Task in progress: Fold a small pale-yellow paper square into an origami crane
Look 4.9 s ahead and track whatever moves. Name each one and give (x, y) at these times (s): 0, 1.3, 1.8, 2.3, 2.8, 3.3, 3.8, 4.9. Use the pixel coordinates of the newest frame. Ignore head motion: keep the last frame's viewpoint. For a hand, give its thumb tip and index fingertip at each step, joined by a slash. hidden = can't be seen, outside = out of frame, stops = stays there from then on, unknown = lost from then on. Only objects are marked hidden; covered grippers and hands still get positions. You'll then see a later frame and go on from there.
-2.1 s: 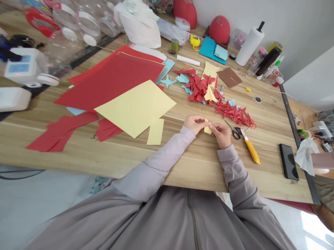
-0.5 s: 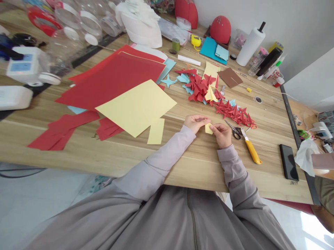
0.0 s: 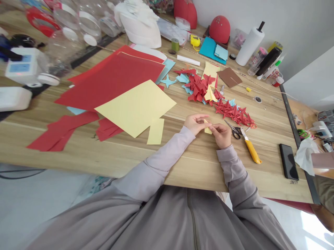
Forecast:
right hand: (209, 126)/(210, 129) (211, 128)/(212, 128) (212, 127)/(214, 125) (210, 129)/(213, 130) (212, 127)/(214, 126) (211, 127)/(212, 128) (215, 125)/(217, 129) (214, 124)/(215, 124)

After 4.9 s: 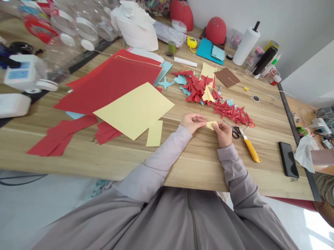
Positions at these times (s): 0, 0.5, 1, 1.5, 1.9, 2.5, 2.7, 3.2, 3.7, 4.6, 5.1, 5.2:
left hand: (210, 124)/(205, 119) (211, 128)/(210, 122) (211, 125)/(208, 121) (211, 124)/(208, 121) (210, 124)/(208, 122) (213, 124)/(211, 124) stops

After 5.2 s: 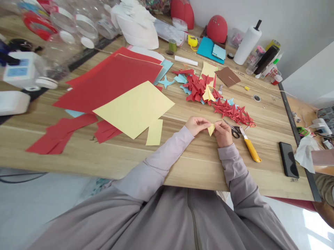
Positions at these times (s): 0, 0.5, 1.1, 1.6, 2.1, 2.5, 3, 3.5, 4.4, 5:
left hand: (213, 126)/(211, 124) (212, 124)/(210, 125) (214, 127)/(210, 127) (212, 123)/(209, 125) (214, 126)/(210, 123) (213, 129)/(210, 124) (210, 121)/(207, 119) (211, 128)/(212, 116) (213, 124)/(209, 119) (211, 123)/(209, 119)
right hand: (215, 124)/(216, 126) (212, 125)/(212, 126) (214, 123)/(214, 127) (212, 125)/(213, 128) (214, 123)/(212, 128) (213, 124)/(213, 128) (212, 124)/(212, 124) (212, 125)/(212, 124) (215, 124)/(211, 126) (209, 126)/(209, 122)

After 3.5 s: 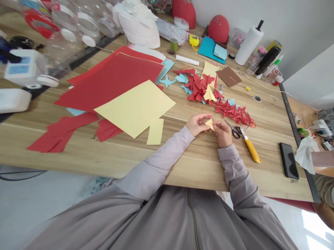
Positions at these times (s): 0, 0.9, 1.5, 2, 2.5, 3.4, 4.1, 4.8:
left hand: (212, 128)/(213, 116) (213, 124)/(210, 119) (212, 123)/(210, 119) (213, 124)/(209, 122) (211, 124)/(209, 121) (213, 121)/(211, 123) (214, 126)/(209, 123) (211, 126)/(209, 122)

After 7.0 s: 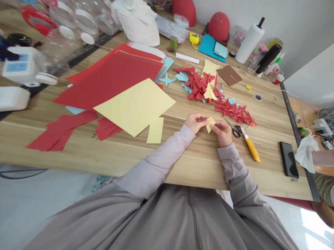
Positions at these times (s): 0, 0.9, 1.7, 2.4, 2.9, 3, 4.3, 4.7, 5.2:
left hand: (213, 122)/(210, 119) (212, 118)/(210, 120) (209, 122)/(209, 121) (205, 123)/(212, 122) (206, 122)/(210, 121) (207, 123)/(211, 122) (212, 125)/(214, 120) (210, 126)/(213, 121) (212, 121)/(211, 120)
right hand: (210, 126)/(212, 125) (213, 124)/(214, 119) (212, 123)/(217, 123) (213, 124)/(215, 124) (213, 124)/(213, 123) (213, 126)/(210, 124) (216, 122)/(218, 119) (216, 124)/(214, 122) (213, 125)/(213, 119)

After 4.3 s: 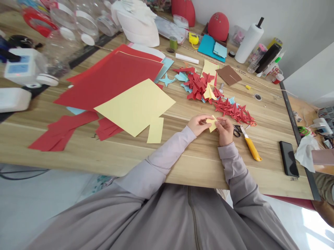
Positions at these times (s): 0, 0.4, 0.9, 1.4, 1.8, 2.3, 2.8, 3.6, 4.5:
small pale-yellow origami paper: (212, 123) (211, 124) (210, 122) (211, 122) (210, 122) (211, 124) (211, 125) (209, 129) (209, 129)
right hand: (216, 122)/(218, 119) (216, 123)/(214, 121) (213, 124)/(213, 119) (217, 121)/(215, 121) (210, 127)/(212, 119) (212, 125)/(213, 123) (212, 125)/(214, 122) (210, 125)/(211, 125) (209, 125)/(212, 127)

